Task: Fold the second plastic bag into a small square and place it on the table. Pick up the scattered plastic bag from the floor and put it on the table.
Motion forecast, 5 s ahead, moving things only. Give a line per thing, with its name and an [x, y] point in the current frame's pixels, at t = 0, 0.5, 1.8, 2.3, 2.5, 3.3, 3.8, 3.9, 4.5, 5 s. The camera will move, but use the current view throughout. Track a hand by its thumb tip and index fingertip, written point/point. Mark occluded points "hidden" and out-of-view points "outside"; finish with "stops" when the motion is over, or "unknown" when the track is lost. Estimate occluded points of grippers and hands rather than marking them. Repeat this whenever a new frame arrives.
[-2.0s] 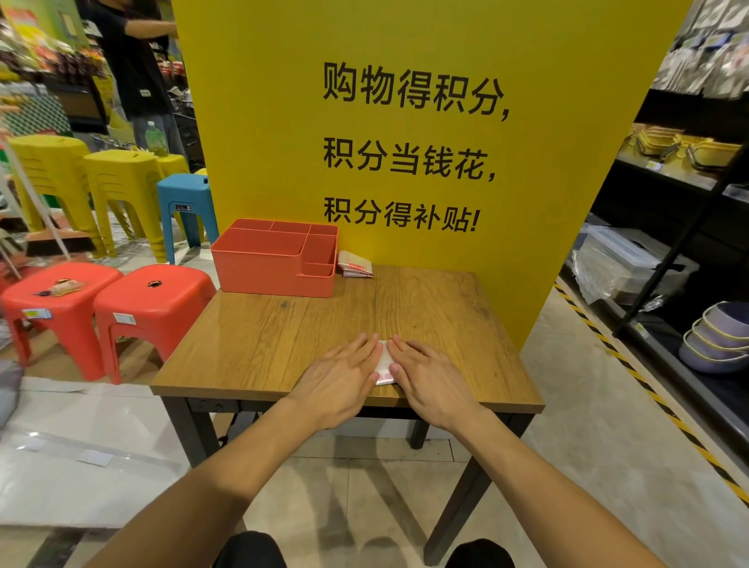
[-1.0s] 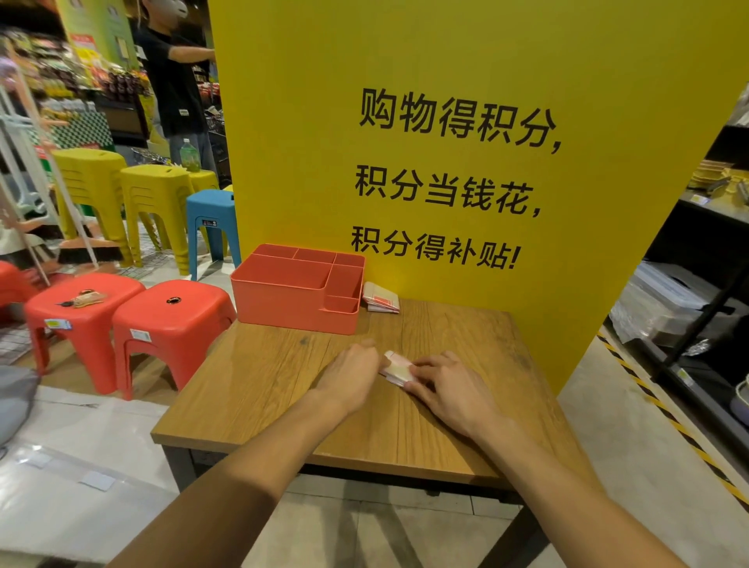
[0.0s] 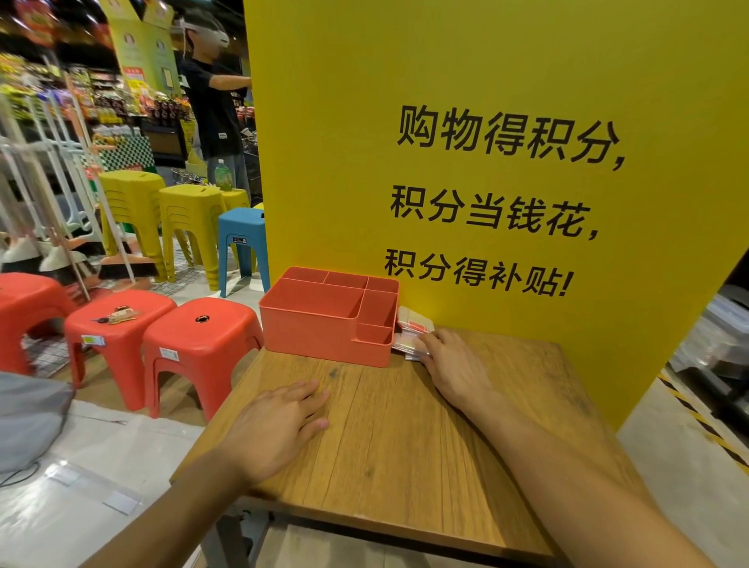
left hand: [327, 416]/[329, 382] [313, 409]/[318, 383] [387, 109]/[365, 104] outside outside unknown
right hand: [422, 354]/[424, 341] [432, 361]/[439, 344] [423, 110]/[449, 117] outside outside unknown

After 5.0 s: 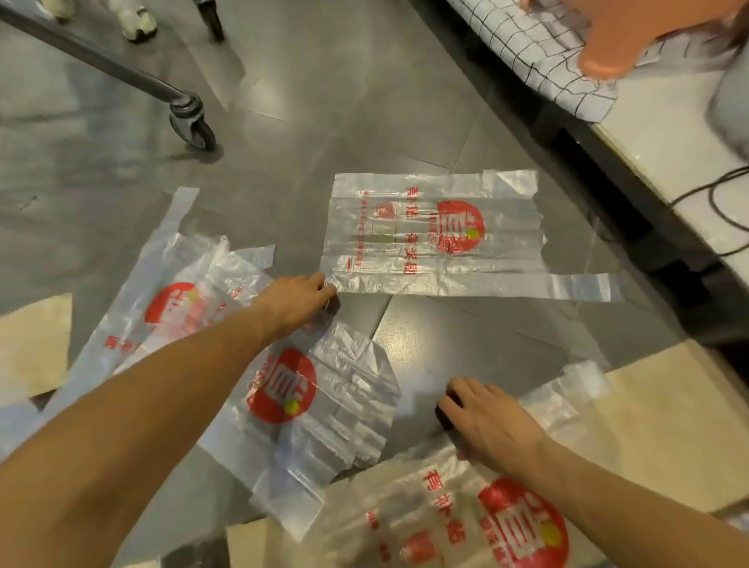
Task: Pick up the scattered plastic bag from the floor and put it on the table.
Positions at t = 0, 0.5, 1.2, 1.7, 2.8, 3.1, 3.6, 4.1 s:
right hand: [466, 463]/[457, 418] [467, 438]/[446, 424] unknown

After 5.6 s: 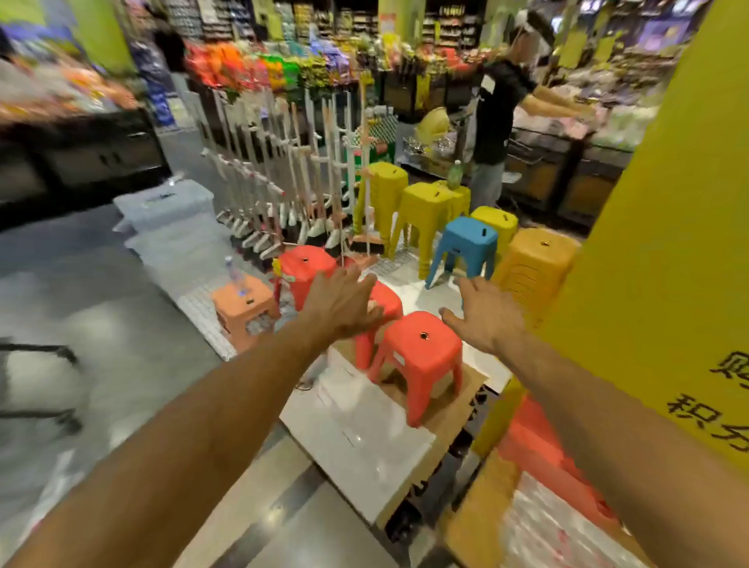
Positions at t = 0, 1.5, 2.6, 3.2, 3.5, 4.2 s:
clear plastic bag with red logo: hidden outside [55, 539] [35, 503] outside outside
clear plastic bag with red logo: [179, 425] [179, 425] [181, 431] [162, 420] [130, 392] outside
left hand: [376, 302]/[362, 279] outside [36, 523]/[29, 524] [17, 490]/[14, 490] outside outside
right hand: [431, 303]/[448, 278] [97, 368]/[104, 352] [181, 419]/[181, 411] [164, 401]/[165, 401] [139, 378]/[139, 378] [15, 268]/[9, 266]

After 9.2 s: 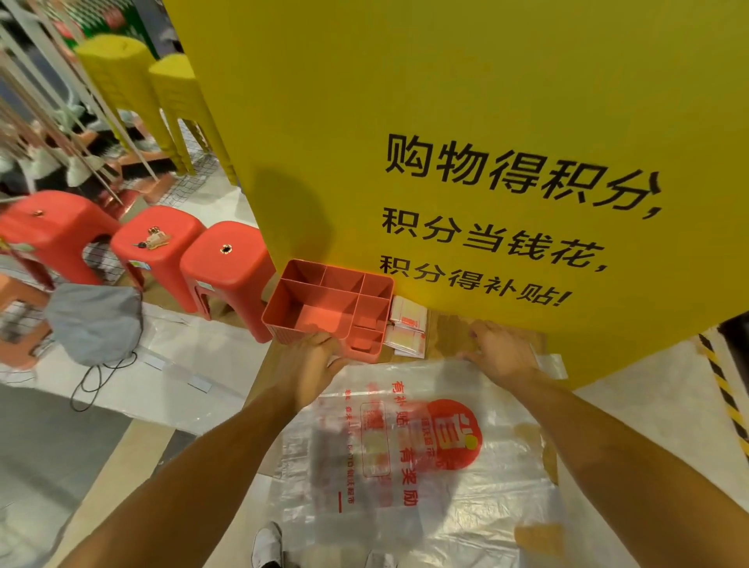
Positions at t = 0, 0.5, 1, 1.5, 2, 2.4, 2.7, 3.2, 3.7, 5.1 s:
left hand: [347, 355]/[340, 348] [241, 195]/[215, 169] outside unknown
right hand: [455, 350]/[470, 332] [349, 187]/[367, 162] outside unknown

